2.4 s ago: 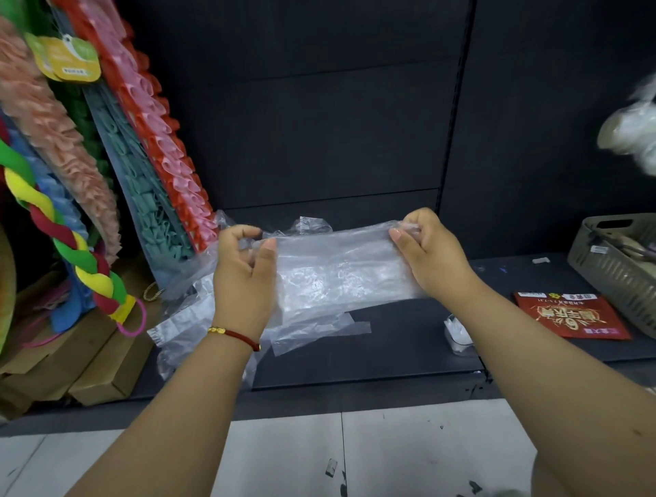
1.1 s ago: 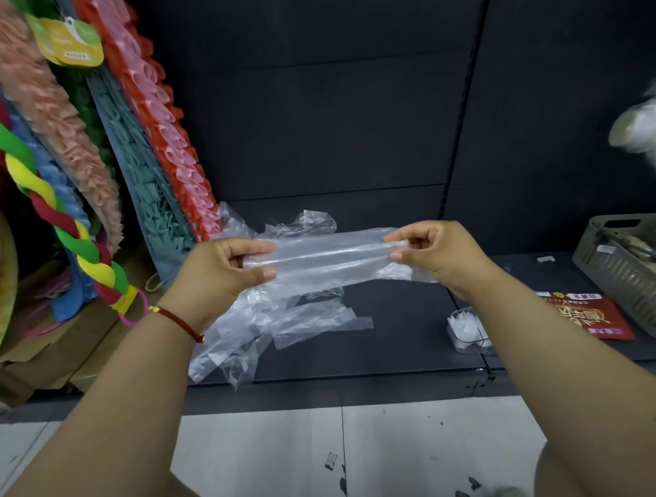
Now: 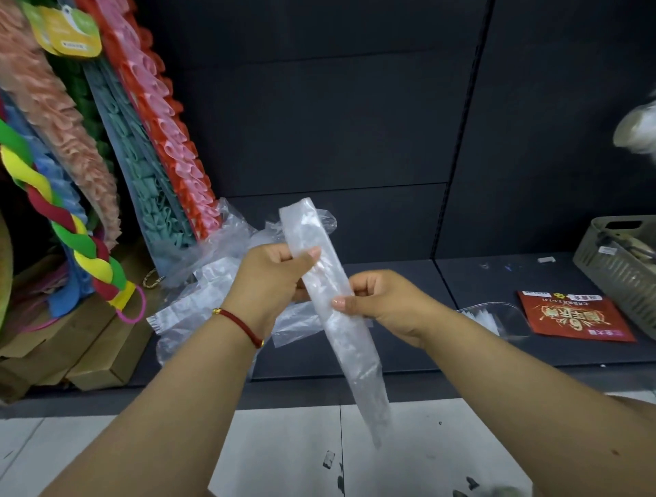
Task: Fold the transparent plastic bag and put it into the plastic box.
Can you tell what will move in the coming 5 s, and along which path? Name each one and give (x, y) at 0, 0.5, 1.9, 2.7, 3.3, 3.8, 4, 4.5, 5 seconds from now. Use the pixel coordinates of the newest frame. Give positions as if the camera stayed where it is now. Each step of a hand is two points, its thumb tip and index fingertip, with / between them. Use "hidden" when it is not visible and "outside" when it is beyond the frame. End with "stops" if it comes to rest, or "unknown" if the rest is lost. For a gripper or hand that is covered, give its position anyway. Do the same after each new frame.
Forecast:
transparent plastic bag: (338, 313) (329, 295) (356, 300) (353, 286) (326, 250) (350, 259) (351, 260) (340, 270) (334, 257)
left hand: (317, 249)/(323, 260) (315, 242)/(319, 257) (296, 225)/(350, 247) (355, 275)/(347, 282) (330, 258)/(332, 266) (348, 281)/(335, 281) (348, 278)/(328, 273) (338, 261)/(341, 270) (328, 246)/(325, 281)
right hand: (332, 305)/(329, 303) (327, 287)/(334, 293) (357, 254)/(362, 264) (358, 254)/(377, 243) (353, 246)/(333, 301) (349, 276)/(347, 283) (342, 273)/(341, 273) (338, 291)/(341, 247) (333, 288)/(342, 283)

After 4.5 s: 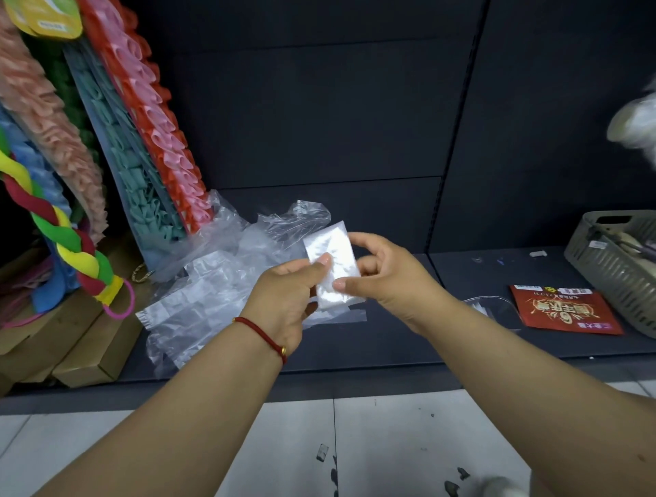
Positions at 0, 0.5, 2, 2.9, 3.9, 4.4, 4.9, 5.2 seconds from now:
transparent plastic bag: (334, 264) (329, 251) (359, 255) (412, 253) (505, 279) (489, 308) (479, 316) (476, 318)
left hand: (332, 255)/(336, 264) (322, 240)/(319, 276) (360, 235)/(347, 239) (398, 218)/(402, 242) (470, 274)/(456, 254) (475, 327)/(462, 302) (482, 332)/(467, 309) (484, 332)/(468, 311)
right hand: (333, 285)/(336, 240) (328, 283)/(337, 278) (357, 229)/(358, 251) (417, 221)/(417, 243) (520, 274)/(521, 286) (501, 305)/(499, 316) (491, 309)/(491, 316) (489, 312)/(491, 320)

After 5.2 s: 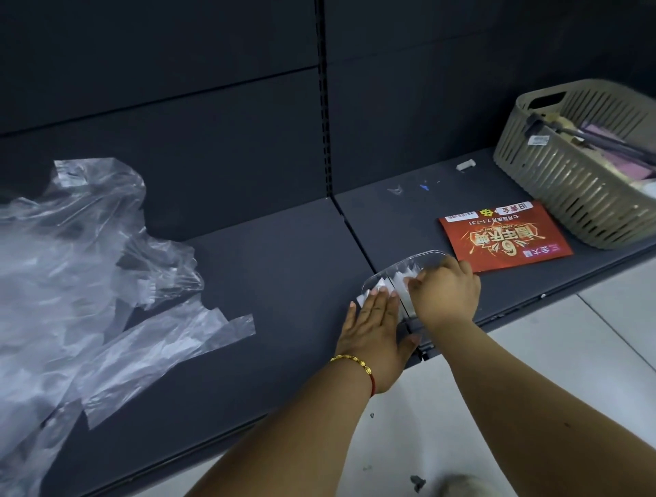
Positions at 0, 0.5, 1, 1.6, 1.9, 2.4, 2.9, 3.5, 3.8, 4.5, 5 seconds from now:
transparent plastic bag: (159, 350) (159, 350) (150, 352) (137, 399) outside hidden hidden hidden hidden hidden hidden
left hand: (421, 329)/(393, 285) (245, 356)/(220, 325) (167, 363)/(169, 357) (143, 344)/(136, 369) (58, 335)/(15, 423) unknown
right hand: (422, 275)/(425, 284) (284, 347)/(296, 344) (221, 412)/(249, 347) (229, 368)/(256, 329) (163, 414)/(214, 299) unknown

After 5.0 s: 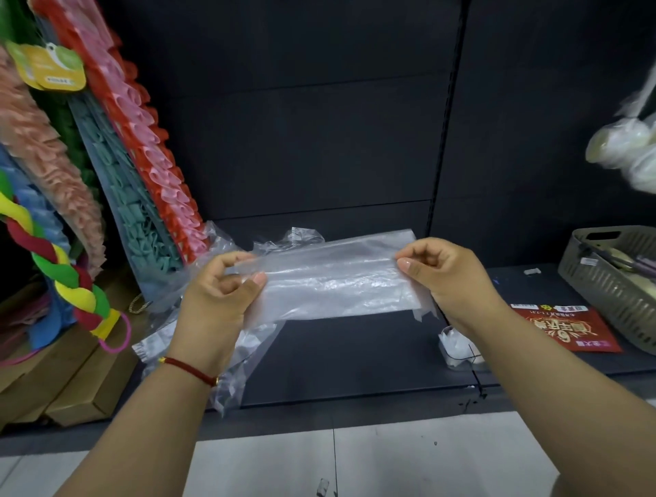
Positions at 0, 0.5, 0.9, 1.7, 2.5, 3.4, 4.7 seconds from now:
transparent plastic bag: (333, 279) (331, 281) (325, 286) (329, 356) (313, 335) (347, 336) (347, 327)
left hand: (262, 271)/(255, 256) (270, 299)/(274, 281) (260, 291)/(264, 275) (298, 285)/(301, 271) (282, 258)/(300, 264) (328, 296)/(337, 296) (338, 306)/(341, 275)
right hand: (398, 260)/(395, 260) (390, 277)/(389, 257) (387, 286)/(387, 266) (325, 357)/(326, 353) (315, 360)/(328, 353) (350, 285)/(350, 306) (345, 299)/(355, 302)

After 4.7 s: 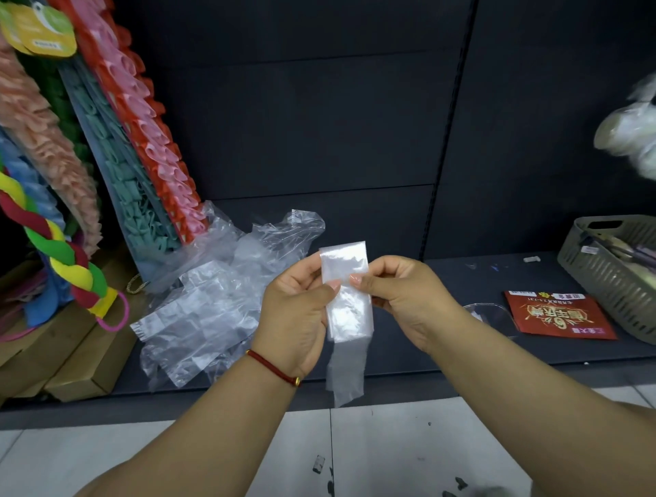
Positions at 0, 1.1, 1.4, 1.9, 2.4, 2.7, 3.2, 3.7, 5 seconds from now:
transparent plastic bag: (348, 307) (342, 272) (349, 280) (343, 288) (341, 263) (342, 265) (361, 288) (380, 303) (512, 303)
left hand: (339, 286)/(344, 255) (347, 291)/(348, 302) (352, 301)/(341, 311) (341, 289)/(330, 304) (337, 281)/(343, 285) (338, 271)/(340, 267) (361, 288)/(357, 308) (361, 266)/(366, 297) (470, 302)/(453, 284)
right hand: (347, 279)/(358, 282) (359, 261)/(335, 286) (351, 289)/(343, 294) (346, 300)/(353, 244) (353, 274)/(354, 278) (356, 279)/(360, 282) (365, 254)/(366, 278) (377, 266)/(379, 290) (524, 299)/(528, 306)

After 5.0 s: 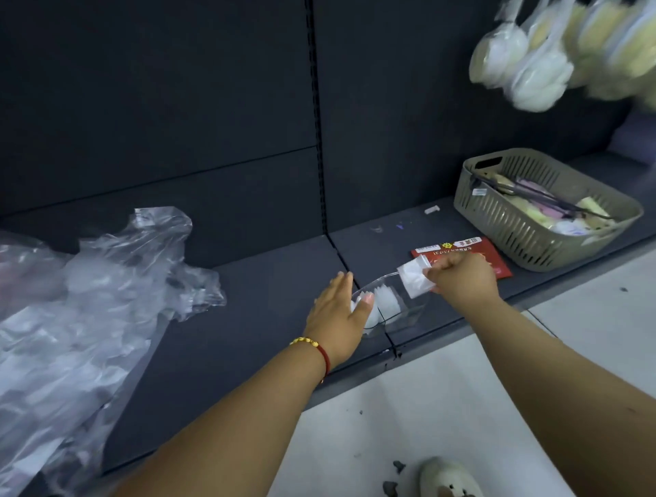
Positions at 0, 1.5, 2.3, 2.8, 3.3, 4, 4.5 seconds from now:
transparent plastic bag: (415, 277) (397, 290) (386, 295) hidden hidden hidden hidden
transparent plastic bag: (149, 264) (149, 264) (149, 264) (149, 264) (149, 264) (171, 255) (158, 260)
left hand: (368, 292)/(350, 269) (401, 315)/(390, 301) (396, 326)/(378, 292) (353, 324)/(334, 294) (174, 350)/(154, 334) (93, 231)/(106, 237) outside/(59, 231)
right hand: (426, 269)/(431, 278) (411, 280)/(409, 285) (393, 294)/(394, 303) (369, 276)/(379, 281) (215, 376)/(232, 348) (217, 361)/(234, 345) (93, 348)/(150, 282)

